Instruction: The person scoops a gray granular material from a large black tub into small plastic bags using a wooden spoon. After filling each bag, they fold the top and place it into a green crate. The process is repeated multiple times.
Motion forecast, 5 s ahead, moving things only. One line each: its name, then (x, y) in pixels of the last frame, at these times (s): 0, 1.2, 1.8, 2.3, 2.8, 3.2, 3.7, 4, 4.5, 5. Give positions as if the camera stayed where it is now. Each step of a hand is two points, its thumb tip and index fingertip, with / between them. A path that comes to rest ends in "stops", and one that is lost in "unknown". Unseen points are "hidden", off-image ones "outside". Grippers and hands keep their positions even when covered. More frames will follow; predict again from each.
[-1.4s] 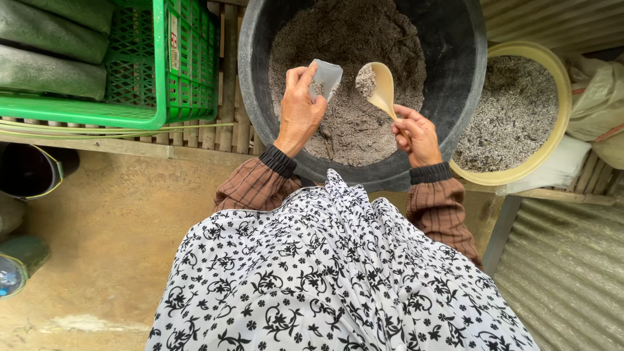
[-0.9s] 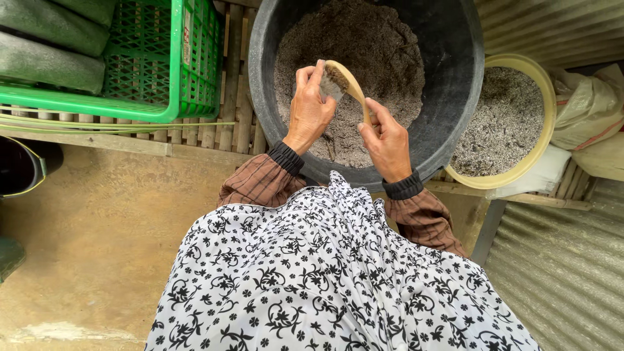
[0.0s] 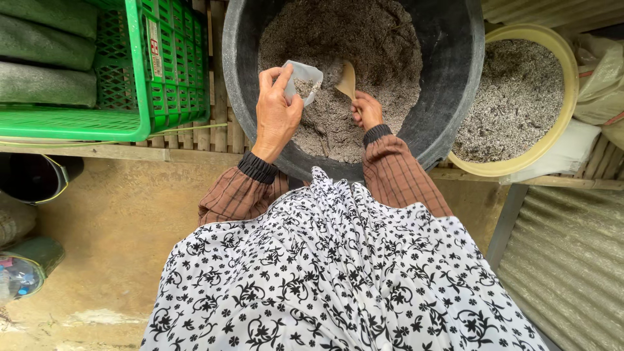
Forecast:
tan spoon: (346, 84) (347, 45) (315, 48) (376, 95) (356, 99) (363, 82) (323, 81) (411, 53) (391, 58) (396, 5)
small translucent plastic bag: (303, 83) (317, 78) (311, 86) (312, 85) (303, 81) (308, 76) (304, 80) (304, 78) (306, 79) (310, 73)
left hand: (295, 95)/(290, 65) (310, 95)/(299, 50) (297, 98)/(303, 74) (297, 92)/(301, 66) (296, 93)/(293, 58) (302, 94)/(293, 56) (302, 94)/(294, 58) (293, 93)/(292, 56) (297, 95)/(300, 60) (302, 90)/(303, 54)
right hand: (356, 102)/(354, 92) (350, 89)/(364, 63) (326, 87)/(336, 50) (382, 112)/(387, 106) (371, 118)/(366, 112) (388, 113)/(379, 102) (338, 122)/(344, 96) (410, 87)/(419, 72) (392, 87)/(397, 71) (403, 30)/outside

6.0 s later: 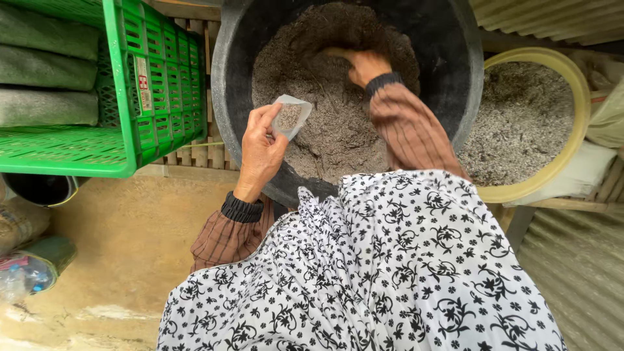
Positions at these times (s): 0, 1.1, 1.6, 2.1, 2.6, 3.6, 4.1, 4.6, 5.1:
tan spoon: (337, 53) (352, 117) (308, 54) (312, 73) (376, 119) (314, 122) (360, 111) (361, 120) (329, 123)
small translucent plastic bag: (291, 116) (294, 130) (292, 123) (294, 127) (307, 124) (295, 118) (288, 121) (292, 121) (292, 117)
left hand: (282, 132)/(282, 103) (286, 146)/(294, 122) (285, 141)/(291, 119) (286, 147)/(293, 122) (303, 137)/(298, 104) (300, 130)/(283, 98) (277, 138)/(282, 114) (294, 136)/(281, 110) (300, 133)/(276, 98)
right hand: (356, 67)/(334, 47) (368, 130)/(366, 119) (318, 71)/(317, 58) (331, 91)/(325, 81) (396, 148)/(392, 132) (333, 163)/(340, 133) (373, 128)/(373, 120) (376, 144)/(372, 133) (351, 158)/(345, 138)

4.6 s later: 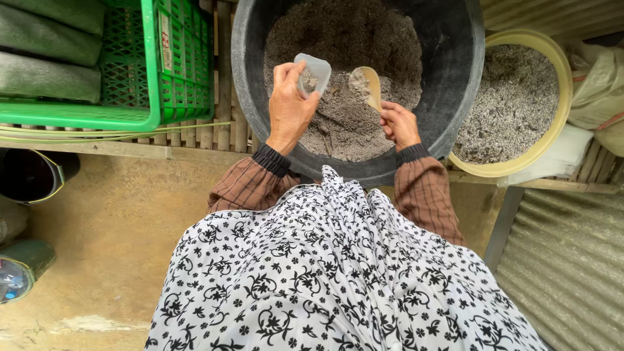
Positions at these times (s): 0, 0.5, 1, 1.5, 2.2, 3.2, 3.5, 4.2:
tan spoon: (371, 91) (352, 73) (337, 67) (327, 38) (365, 104) (343, 73) (334, 75) (343, 51)
left hand: (314, 91)/(303, 64) (320, 89)/(300, 52) (322, 85)/(300, 53) (300, 87)/(304, 62) (303, 88)/(303, 62) (312, 89)/(300, 54) (310, 89)/(300, 53) (307, 90)/(303, 56)
right hand: (385, 113)/(380, 104) (372, 107)/(366, 90) (349, 108)/(357, 81) (336, 78)/(346, 49) (376, 121)/(374, 114) (360, 107)/(360, 86) (353, 115)/(358, 90) (358, 93)/(357, 77)

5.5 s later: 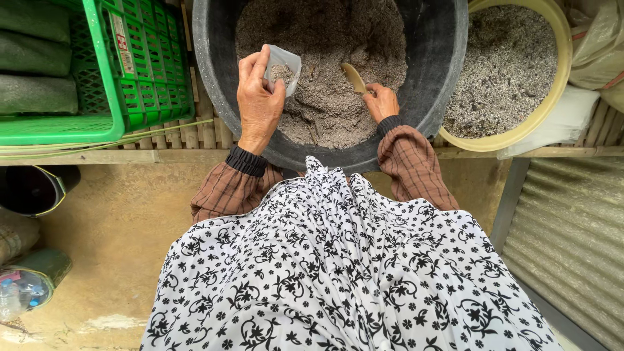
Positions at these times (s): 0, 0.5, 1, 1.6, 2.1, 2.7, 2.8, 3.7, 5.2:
tan spoon: (355, 80) (356, 69) (314, 62) (356, 57) (342, 72) (325, 68) (316, 66) (348, 90) (351, 60)
right hand: (370, 95)/(368, 87) (379, 93)/(372, 84) (335, 98)/(334, 78) (368, 87)/(370, 71) (353, 91)/(351, 82) (349, 100)/(344, 82) (333, 103)/(335, 77) (356, 107)/(355, 99) (363, 92)/(367, 72)

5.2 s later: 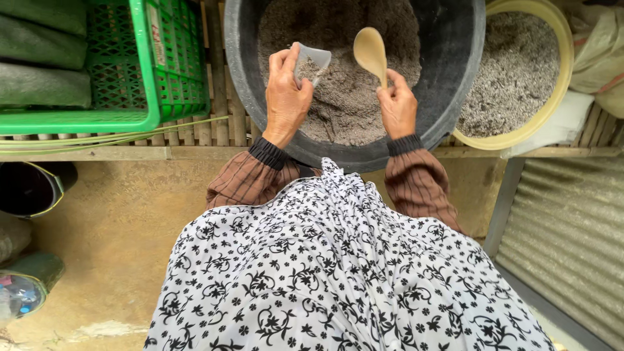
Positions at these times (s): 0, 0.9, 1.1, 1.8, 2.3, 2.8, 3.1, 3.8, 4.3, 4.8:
tan spoon: (372, 58) (376, 71) (362, 67) (346, 33) (307, 24) (373, 71) (351, 84) (350, 62) (329, 59) (395, 92)
small translucent plastic bag: (312, 65) (311, 65) (315, 65) (311, 65) (304, 71) (297, 72) (301, 68) (304, 64) (302, 63) (301, 68)
left hand: (303, 81)/(295, 44) (306, 79)/(295, 44) (310, 80)/(300, 43) (305, 79)/(292, 43) (291, 83)/(296, 62) (288, 77)/(286, 54) (290, 75)/(287, 48) (301, 78)/(289, 42) (299, 76)/(286, 40) (292, 80)/(290, 50)
right hand: (382, 90)/(387, 70) (393, 101)/(388, 87) (384, 99)/(378, 83) (355, 80)/(367, 53) (323, 65)/(330, 34) (381, 88)/(385, 77) (358, 97)/(356, 89) (376, 90)/(369, 75) (353, 100)/(356, 73) (393, 106)/(396, 106)

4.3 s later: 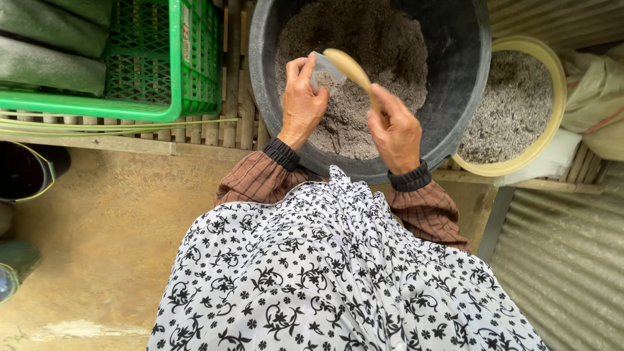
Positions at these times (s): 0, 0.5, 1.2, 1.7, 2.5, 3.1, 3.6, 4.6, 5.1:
tan spoon: (353, 72) (406, 112) (363, 99) (392, 90) (355, 74) (368, 88) (379, 96) (375, 105) (353, 114)
small translucent plastic bag: (326, 74) (324, 79) (317, 78) (331, 71) (330, 73) (324, 75) (326, 77) (317, 80) (309, 80)
left hand: (322, 86)/(313, 51) (314, 89)/(315, 60) (313, 89)/(310, 61) (324, 87)/(319, 53) (328, 89)/(319, 54) (316, 91)/(314, 57) (319, 92)/(314, 55) (312, 92)/(309, 52) (301, 92)/(304, 50)
right hand: (372, 113)/(378, 88) (403, 125)/(405, 125) (369, 117)/(369, 107) (411, 119)/(404, 104) (370, 117)/(374, 90) (373, 107)/(372, 98) (391, 122)/(388, 110) (374, 136)/(383, 121) (351, 131)/(352, 123)

